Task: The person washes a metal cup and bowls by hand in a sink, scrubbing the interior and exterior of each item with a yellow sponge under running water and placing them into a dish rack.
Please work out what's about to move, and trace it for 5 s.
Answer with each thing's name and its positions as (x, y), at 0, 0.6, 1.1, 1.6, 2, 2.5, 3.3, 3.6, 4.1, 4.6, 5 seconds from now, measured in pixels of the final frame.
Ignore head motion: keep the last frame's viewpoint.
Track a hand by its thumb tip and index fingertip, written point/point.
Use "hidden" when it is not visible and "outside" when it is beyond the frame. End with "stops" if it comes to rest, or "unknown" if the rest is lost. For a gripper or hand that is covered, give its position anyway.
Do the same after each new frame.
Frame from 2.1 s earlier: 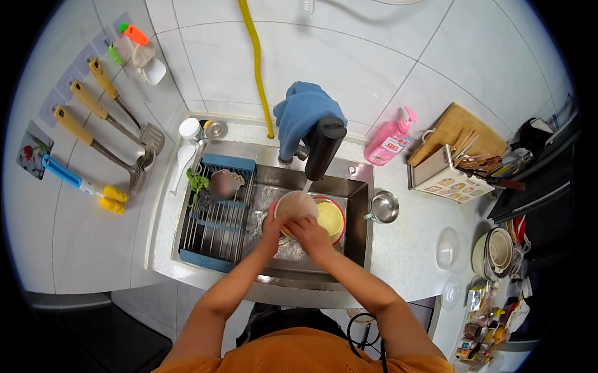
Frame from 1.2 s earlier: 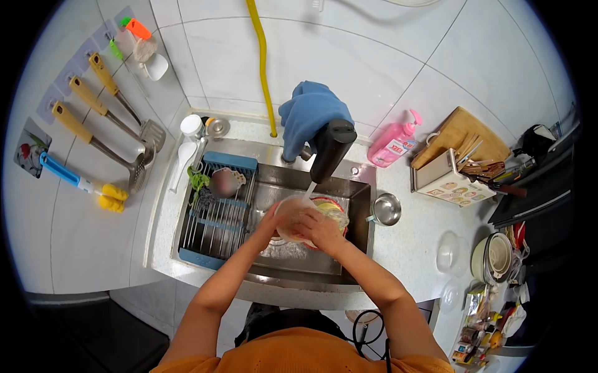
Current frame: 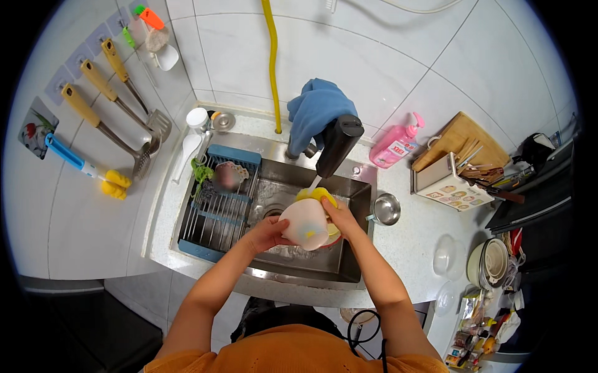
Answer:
pale pink bowl: (304, 223) (303, 219) (309, 215) (304, 219) (297, 202) (316, 214) (306, 225) (314, 221) (311, 224) (307, 223) (305, 223)
yellow sponge: (318, 197) (299, 211) (324, 233) (324, 207) (310, 208) (328, 202) (303, 219) (322, 205) (317, 204) (312, 209) (313, 207)
left hand: (286, 218)/(297, 220) (298, 222)/(300, 222) (296, 221)/(303, 218) (287, 204)/(298, 205) (282, 198)/(293, 195) (309, 228)/(313, 222) (306, 231)/(309, 219) (307, 240)/(313, 225) (303, 248)/(309, 226) (301, 228)/(307, 219) (298, 234)/(301, 223)
right hand: (322, 202)/(318, 198) (306, 206)/(309, 188) (320, 206)/(307, 205) (322, 194)/(308, 197) (311, 204)/(323, 184) (317, 185)/(303, 191) (298, 202)/(299, 187) (315, 194)/(305, 196) (317, 193)/(299, 198) (307, 201)/(300, 190) (311, 199)/(303, 191)

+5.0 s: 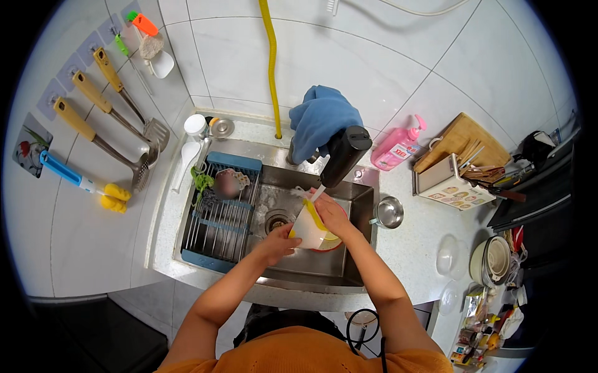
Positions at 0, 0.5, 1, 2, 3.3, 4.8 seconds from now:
pale pink bowl: (307, 229) (310, 230) (307, 226) (297, 213) (292, 222) (300, 212)
yellow sponge: (315, 214) (323, 211) (322, 210) (311, 212) (315, 210) (319, 239)
left hand: (300, 241)/(303, 230) (300, 240)/(302, 233) (301, 238)/(304, 232) (275, 210)/(292, 204) (271, 209)/(285, 206) (291, 237)/(290, 237)
right hand: (312, 205)/(304, 197) (324, 202)/(313, 196) (327, 196)/(312, 194) (307, 220)/(318, 195) (320, 217)/(313, 199) (311, 221)/(311, 218)

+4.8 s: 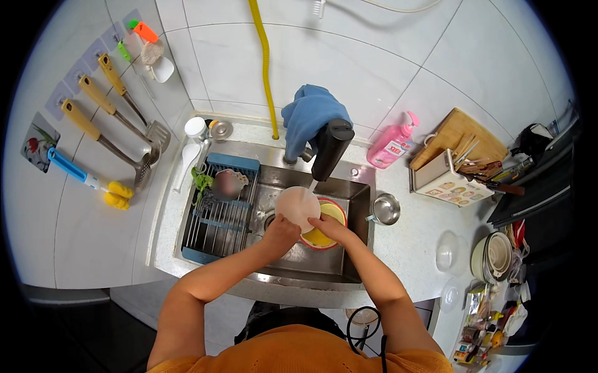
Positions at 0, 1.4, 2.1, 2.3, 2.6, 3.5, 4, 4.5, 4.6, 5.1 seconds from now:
pale pink bowl: (298, 209) (337, 225) (398, 248) (404, 249) (406, 247) (405, 237) stops
yellow sponge: (319, 237) (336, 259) (374, 274) (379, 270) (380, 265) (349, 241) (292, 227) (289, 227) hidden hidden
yellow bowl: (329, 217) (329, 217) (329, 217) (330, 219) (332, 218) (299, 205) (294, 212) (292, 210) stops
left hand: (290, 234)/(290, 234) (270, 240)/(272, 239) (315, 219)/(303, 219) (313, 219)/(304, 217) (309, 217)/(306, 216) (282, 197)/(280, 195) (283, 203)/(281, 200) (281, 203)/(279, 199) (282, 202)/(281, 197) (282, 204)/(286, 196)
right hand: (310, 218)/(310, 216) (330, 239)/(323, 246) (385, 261)/(376, 260) (393, 260)/(383, 258) (397, 256)/(386, 253) (362, 237)/(353, 231) (299, 238)/(293, 211) (286, 235)/(285, 214) (283, 231)/(281, 216) (295, 235)/(291, 221)

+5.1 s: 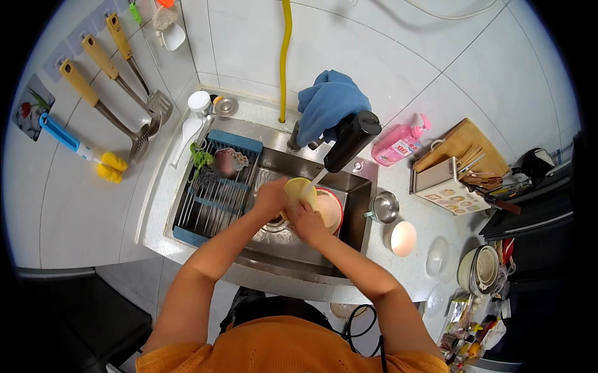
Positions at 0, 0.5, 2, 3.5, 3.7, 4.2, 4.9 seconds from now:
left hand: (282, 190)/(286, 182) (282, 190)/(288, 180) (283, 206)/(279, 193) (287, 193)/(285, 181) (292, 190)/(292, 178) (290, 191)/(289, 178) (281, 196)/(278, 183)

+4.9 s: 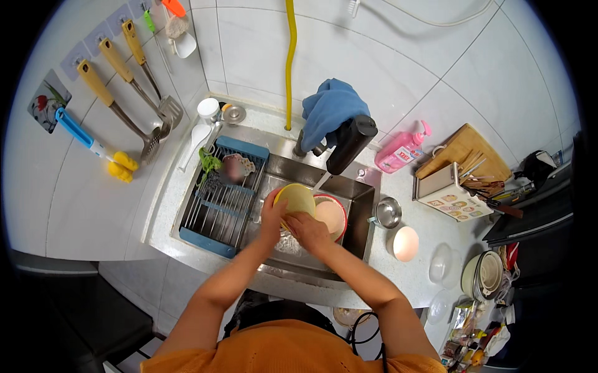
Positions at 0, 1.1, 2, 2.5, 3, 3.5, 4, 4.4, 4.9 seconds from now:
left hand: (285, 200)/(283, 188) (290, 203)/(293, 192) (289, 205)/(290, 191) (292, 203)/(295, 193) (292, 202)/(293, 192) (292, 206)/(299, 195) (288, 200)/(291, 189) (289, 209)/(283, 194) (293, 212)/(288, 196)
right hand: (292, 230)/(286, 221) (307, 224)/(302, 218) (300, 226)/(297, 216) (312, 220)/(302, 213) (291, 222)/(289, 207) (305, 234)/(292, 219) (295, 235)/(287, 219) (296, 227)/(290, 214) (302, 228)/(297, 218)

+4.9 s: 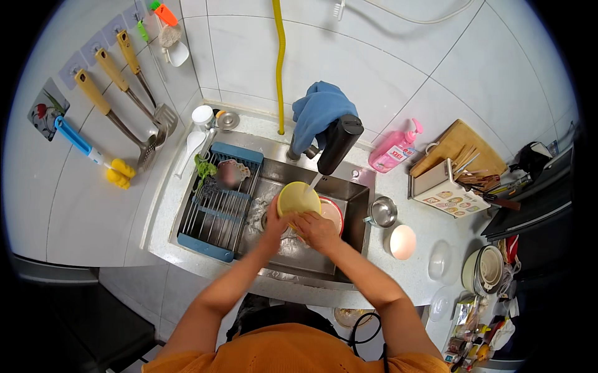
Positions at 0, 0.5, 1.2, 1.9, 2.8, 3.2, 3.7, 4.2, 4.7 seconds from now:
yellow sponge: hidden hidden hidden (321, 206) (306, 209) (321, 221) (321, 214) (310, 203) (324, 207)
yellow bowl: (298, 202) (296, 203) (298, 214) (298, 220) (295, 217) (302, 217) (300, 205) (303, 198) (313, 217)
left hand: (289, 214)/(284, 199) (284, 211)/(283, 199) (284, 210)/(289, 203) (274, 213)/(293, 214) (291, 226)/(292, 224) (291, 225)/(292, 223) (296, 223)/(297, 209) (306, 219)/(311, 212) (303, 236)/(308, 227)
right hand: (299, 230)/(293, 221) (297, 230)/(289, 220) (311, 231)/(302, 224) (318, 210)/(309, 209) (306, 194)/(299, 190) (313, 205)/(299, 206) (318, 207)/(313, 197) (306, 215)/(314, 184) (324, 190)/(308, 202)

